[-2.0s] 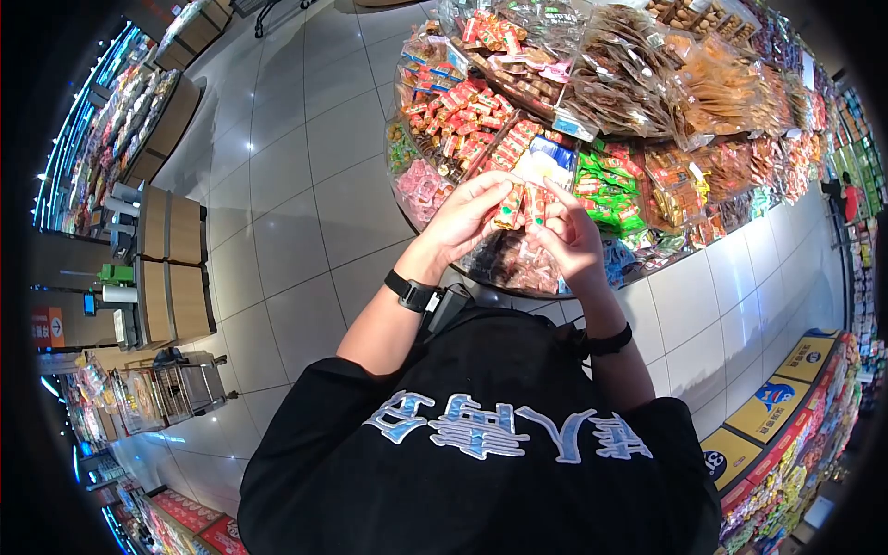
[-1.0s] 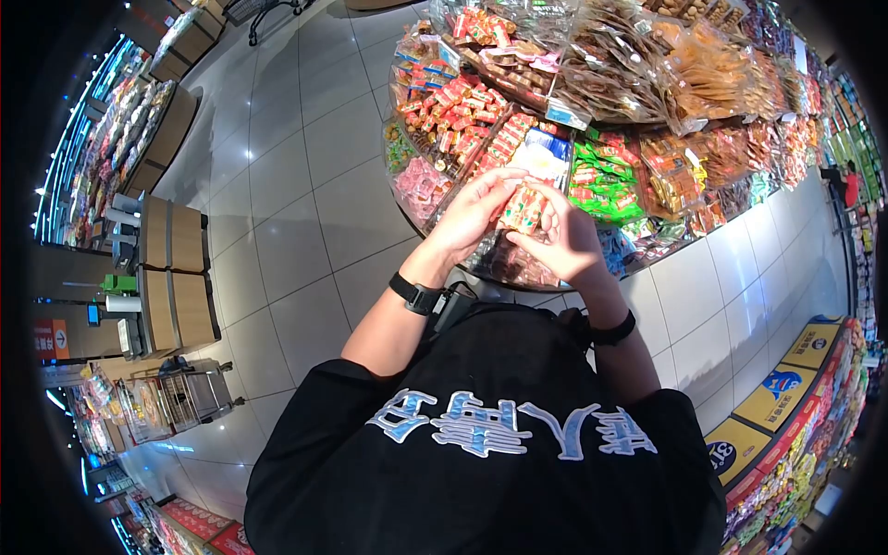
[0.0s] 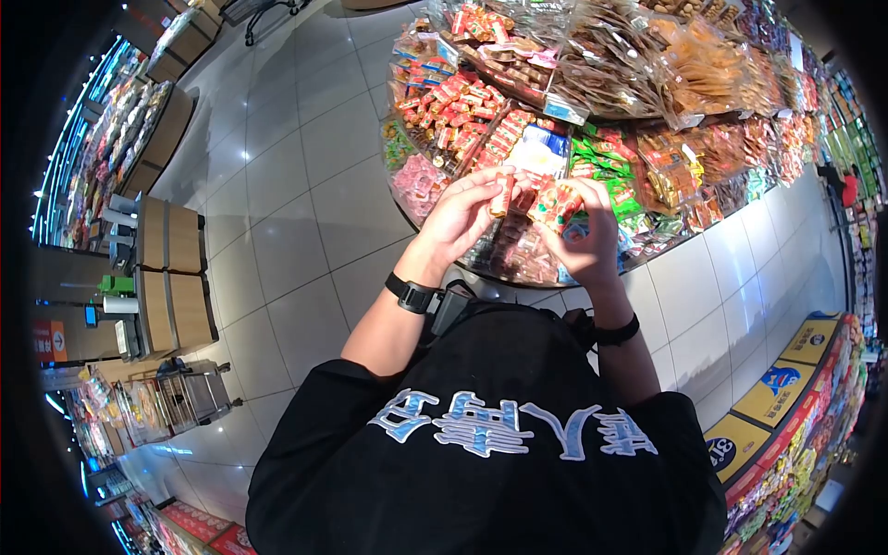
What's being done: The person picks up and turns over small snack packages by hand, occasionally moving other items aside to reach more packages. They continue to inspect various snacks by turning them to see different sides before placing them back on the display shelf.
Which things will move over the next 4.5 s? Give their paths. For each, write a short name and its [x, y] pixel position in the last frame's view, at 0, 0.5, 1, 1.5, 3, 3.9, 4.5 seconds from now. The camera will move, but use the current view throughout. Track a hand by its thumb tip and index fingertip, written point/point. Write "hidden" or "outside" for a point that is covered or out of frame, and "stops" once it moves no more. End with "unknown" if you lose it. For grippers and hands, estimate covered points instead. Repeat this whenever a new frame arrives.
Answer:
bunch of small red sausage snacks: [554, 207] [552, 212] [546, 209] [548, 198] [474, 206] [434, 102] [473, 85]
left hand: [495, 186]/[513, 171] [503, 191]/[520, 184] [485, 178]/[500, 177] [511, 190]/[524, 183] [478, 190]/[489, 192] [413, 99]/[429, 112] [417, 92]/[423, 100]
right hand: [543, 222]/[570, 181] [543, 229]/[565, 188] [538, 231]/[558, 187] [535, 224]/[561, 178] [470, 223]/[478, 174] [429, 108]/[446, 91] [461, 76]/[484, 76]

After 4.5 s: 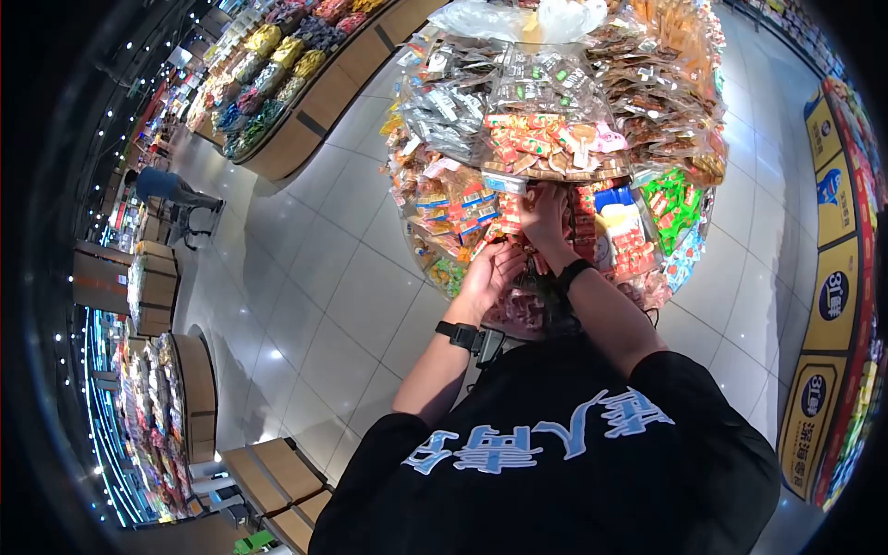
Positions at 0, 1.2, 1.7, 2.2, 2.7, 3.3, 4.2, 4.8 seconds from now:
bunch of small red sausage snacks: hidden hidden hidden hidden hidden [626, 228] [679, 259] [701, 247]
left hand: [499, 243]/[513, 247] [501, 252]/[514, 254] [505, 259]/[521, 261] [512, 275]/[529, 275] [513, 280]/[526, 280] [546, 274]/[561, 277] [675, 248]/[677, 242] [691, 239]/[693, 224]
right hand: [520, 197]/[541, 183] [546, 197]/[555, 185] [601, 223]/[601, 202] [618, 253]/[627, 228] [618, 252]/[626, 231] [617, 234]/[625, 216] [692, 233]/[686, 224] [716, 244]/[708, 228]

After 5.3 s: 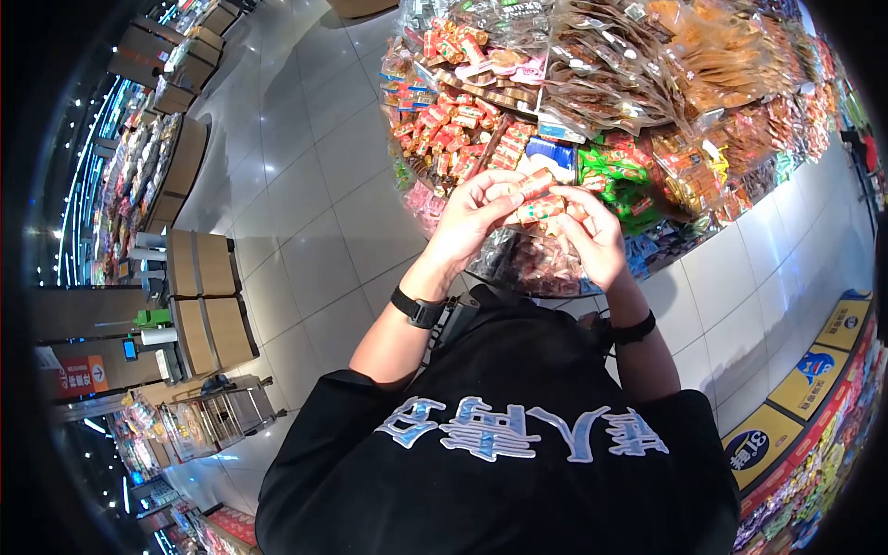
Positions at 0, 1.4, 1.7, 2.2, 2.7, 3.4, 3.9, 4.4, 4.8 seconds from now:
bunch of small red sausage snacks: [537, 200] [529, 200] [531, 206] [508, 209] [432, 184] [331, 187] [320, 209] [420, 267] [511, 336]
left hand: [516, 194]/[526, 176] [482, 181]/[503, 190] [493, 188]/[514, 208] [504, 215]/[519, 211] [429, 190]/[444, 193] [326, 193]/[341, 192] [314, 215]/[333, 213] [413, 277]/[434, 275] [499, 342]/[514, 342]
right hand: [560, 221]/[553, 195] [568, 219]/[560, 184] [562, 217]/[549, 187] [538, 217]/[520, 193] [486, 194]/[485, 166] [365, 205]/[370, 173] [384, 197]/[344, 225] [483, 257]/[446, 273] [562, 345]/[525, 354]

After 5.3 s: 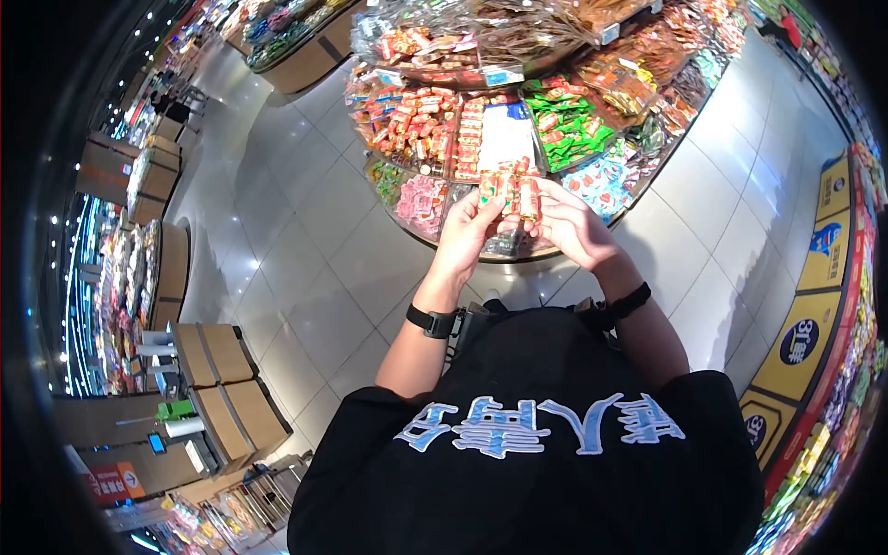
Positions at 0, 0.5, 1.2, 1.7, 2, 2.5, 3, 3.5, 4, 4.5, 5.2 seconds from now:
bunch of small red sausage snacks: [505, 193] [481, 209] [431, 184] [407, 190] [406, 208] [420, 202] [430, 208] [440, 216] [419, 203] [403, 183] [470, 132]
small red sausage snack: hidden hidden hidden hidden hidden hidden hidden [501, 160] [500, 160] [499, 148] [495, 116]
left hand: [498, 199]/[509, 193] [480, 211]/[488, 201] [426, 185]/[437, 183] [399, 189]/[414, 190] [402, 208]/[412, 208] [423, 203]/[427, 203] [434, 212]/[438, 206] [438, 226]/[440, 219] [417, 217]/[422, 218] [416, 184]/[426, 192] [466, 121]/[483, 118]
right hand: [545, 206]/[526, 185] [498, 224]/[501, 200] [433, 183]/[433, 180] [412, 191]/[411, 182] [409, 209]/[412, 203] [451, 217]/[457, 213] [456, 212]/[462, 210] [498, 166]/[507, 151] [494, 165]/[508, 158] [494, 153]/[501, 144] [497, 128]/[486, 106]

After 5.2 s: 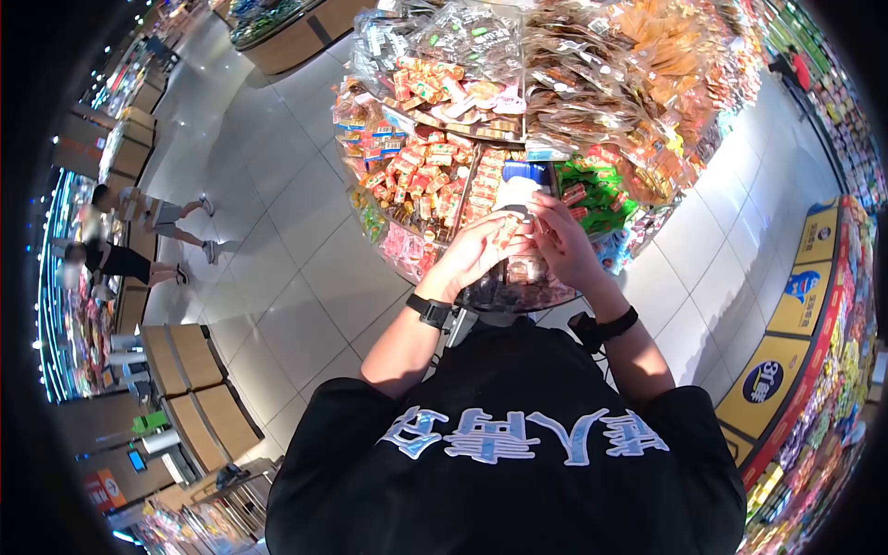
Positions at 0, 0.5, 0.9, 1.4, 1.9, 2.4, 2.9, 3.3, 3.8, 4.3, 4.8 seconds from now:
bunch of small red sausage snacks: [502, 233] [533, 228] [558, 224] [571, 247] [572, 244] [575, 245] [579, 248] [564, 255] [462, 268] [427, 254] [422, 244]
small red sausage snack: [538, 225] [576, 236] [590, 247] [600, 248] [616, 242] [610, 239] [607, 248] hidden hidden hidden hidden
left hand: [500, 220]/[519, 216] [545, 237]/[539, 211] [557, 239]/[553, 209] [566, 247]/[571, 227] [569, 246]/[570, 225] [570, 247]/[568, 224] [579, 259]/[581, 226] [563, 247]/[576, 243] [466, 263]/[475, 252] [424, 246]/[438, 242] [419, 234]/[433, 233]
right hand: [538, 240]/[530, 210] [569, 261]/[582, 212] [582, 280]/[595, 222] [592, 287]/[606, 226] [643, 228]/[604, 236] [627, 233]/[595, 229] [607, 282]/[612, 220] [574, 281]/[569, 229] [514, 247]/[511, 234] [485, 254]/[497, 231] [495, 246]/[495, 237]

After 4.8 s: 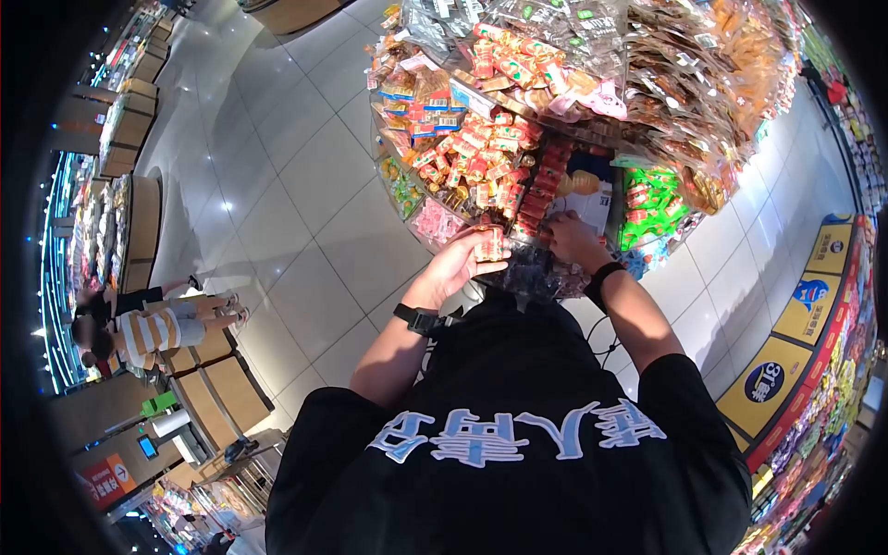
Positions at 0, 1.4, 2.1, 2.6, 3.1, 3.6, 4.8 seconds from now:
bunch of small red sausage snacks: [488, 244] [634, 263] [645, 267] [637, 264] [641, 257] [646, 264] [672, 280]
few small red sausage snacks: [547, 232] [676, 253] [692, 273] [684, 257] [683, 268] [667, 257] hidden
left hand: [487, 233]/[500, 232] [629, 257]/[640, 239] [664, 279]/[659, 244] [648, 260]/[650, 249] [655, 250]/[651, 239] [662, 267]/[658, 253] [667, 274]/[668, 255]
right hand: [552, 241]/[552, 231] [669, 258]/[668, 245] [678, 288]/[686, 248] [677, 268]/[680, 243] [684, 277]/[685, 251] [678, 248]/[668, 240] [687, 287]/[698, 232]

